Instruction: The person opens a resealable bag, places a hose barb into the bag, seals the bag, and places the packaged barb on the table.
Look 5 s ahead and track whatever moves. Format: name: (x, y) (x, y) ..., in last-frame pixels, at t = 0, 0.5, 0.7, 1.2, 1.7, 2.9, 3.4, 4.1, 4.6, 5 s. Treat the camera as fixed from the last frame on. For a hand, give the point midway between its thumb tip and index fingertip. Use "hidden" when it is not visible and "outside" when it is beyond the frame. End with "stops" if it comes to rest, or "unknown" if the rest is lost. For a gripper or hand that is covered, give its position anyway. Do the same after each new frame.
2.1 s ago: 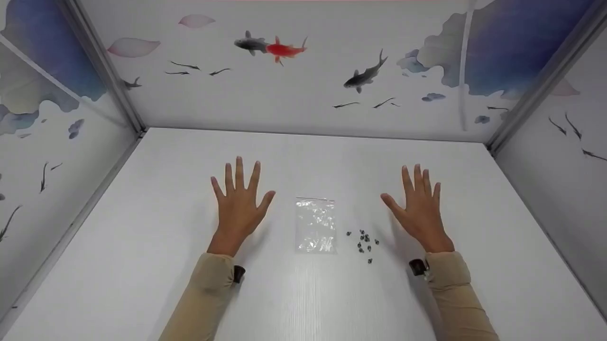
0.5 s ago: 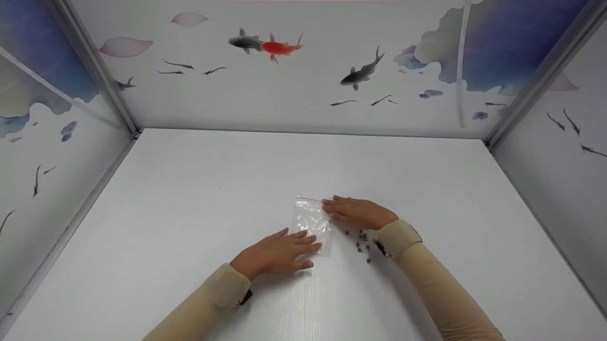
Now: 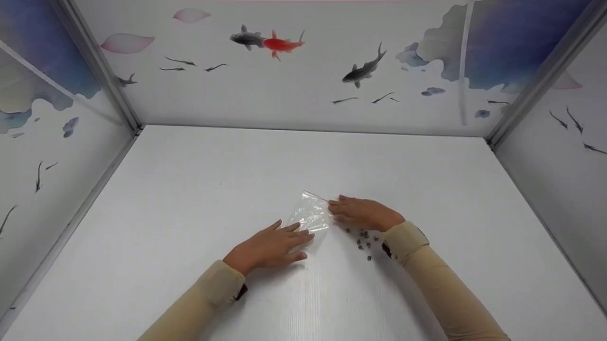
clear resealable plastic bag: (309, 219) (306, 214) (305, 213) (302, 212) (299, 213) stops
right hand: (336, 212) (337, 219) (338, 222) (334, 231) (327, 239) (338, 210) (333, 213) stops

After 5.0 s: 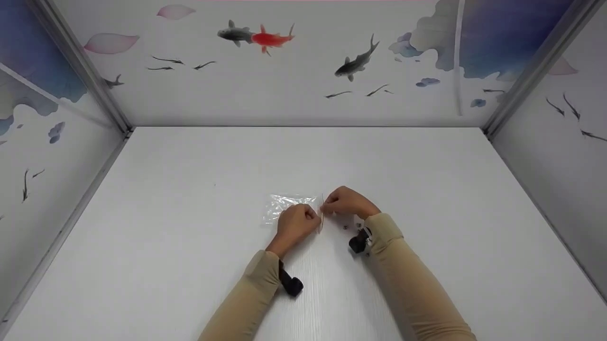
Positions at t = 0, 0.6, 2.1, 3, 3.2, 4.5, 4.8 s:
clear resealable plastic bag: (293, 208) (294, 208) (295, 208) (311, 208) (311, 208) (307, 213) (306, 213)
left hand: (320, 221) (322, 220) (320, 218) (317, 211) (315, 211) (298, 216) (299, 216)

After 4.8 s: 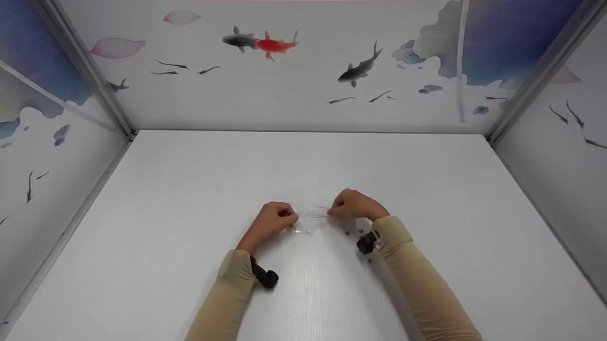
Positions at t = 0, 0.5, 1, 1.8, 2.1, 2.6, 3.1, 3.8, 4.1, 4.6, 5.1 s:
small metal hose barb: (347, 232) (347, 232) (347, 232) (347, 232) (347, 232) (346, 233) (346, 233) (343, 229) (338, 224) (330, 216) (322, 213)
left hand: (300, 221) (305, 211) (313, 210) (319, 215) stops
right hand: (336, 217) (332, 216) (329, 215) (338, 221) (346, 227) (349, 234) (349, 235) (348, 230) (343, 226) (334, 218) (326, 215)

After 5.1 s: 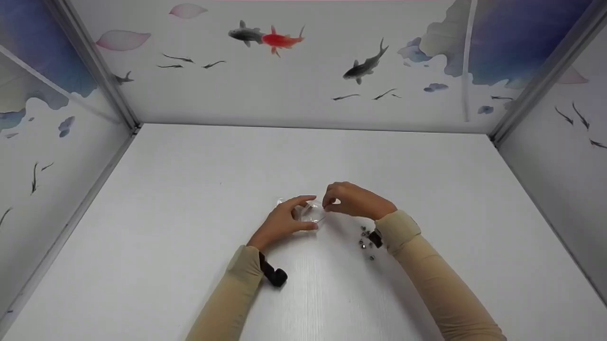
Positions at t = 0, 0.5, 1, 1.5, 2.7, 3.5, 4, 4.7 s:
small metal hose barb: (325, 209) (310, 219) stops
small metal hose barb: (363, 228) (363, 228) (363, 228) (363, 228) (364, 228) (346, 215) (334, 210) (321, 214)
right hand: (329, 212) (328, 210) (347, 215) (365, 224) (366, 230) (350, 217) (339, 211) (330, 210)

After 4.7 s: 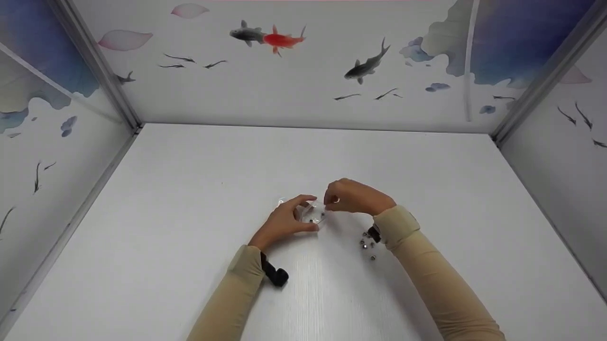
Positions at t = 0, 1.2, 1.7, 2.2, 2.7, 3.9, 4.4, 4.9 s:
small metal hose barb: (322, 214) (308, 213) (307, 213) (309, 212) (308, 213) (308, 213) (307, 214) hidden
small metal hose barb: (365, 234) (365, 234) (365, 234) (364, 234) (363, 233) (337, 212) (327, 211) (309, 216)
right hand: (331, 210) (364, 223) (368, 233) (367, 236) (367, 235) (343, 215) (333, 212) (330, 212)

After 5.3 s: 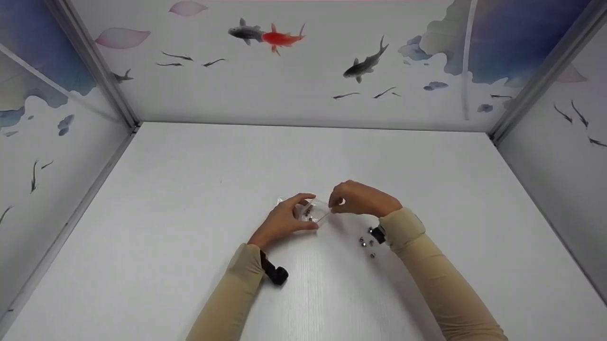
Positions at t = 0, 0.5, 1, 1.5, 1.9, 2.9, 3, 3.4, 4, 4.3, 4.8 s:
small metal hose barb: (370, 231) (370, 231) (370, 231) (370, 231) (369, 230) (366, 223) (365, 222) (356, 215) (337, 208) (327, 206) (308, 213)
right hand: (336, 212) (356, 217) (373, 224) (376, 231) (374, 231) (372, 226) (371, 224) (359, 217) (341, 208) (332, 208) (329, 208)

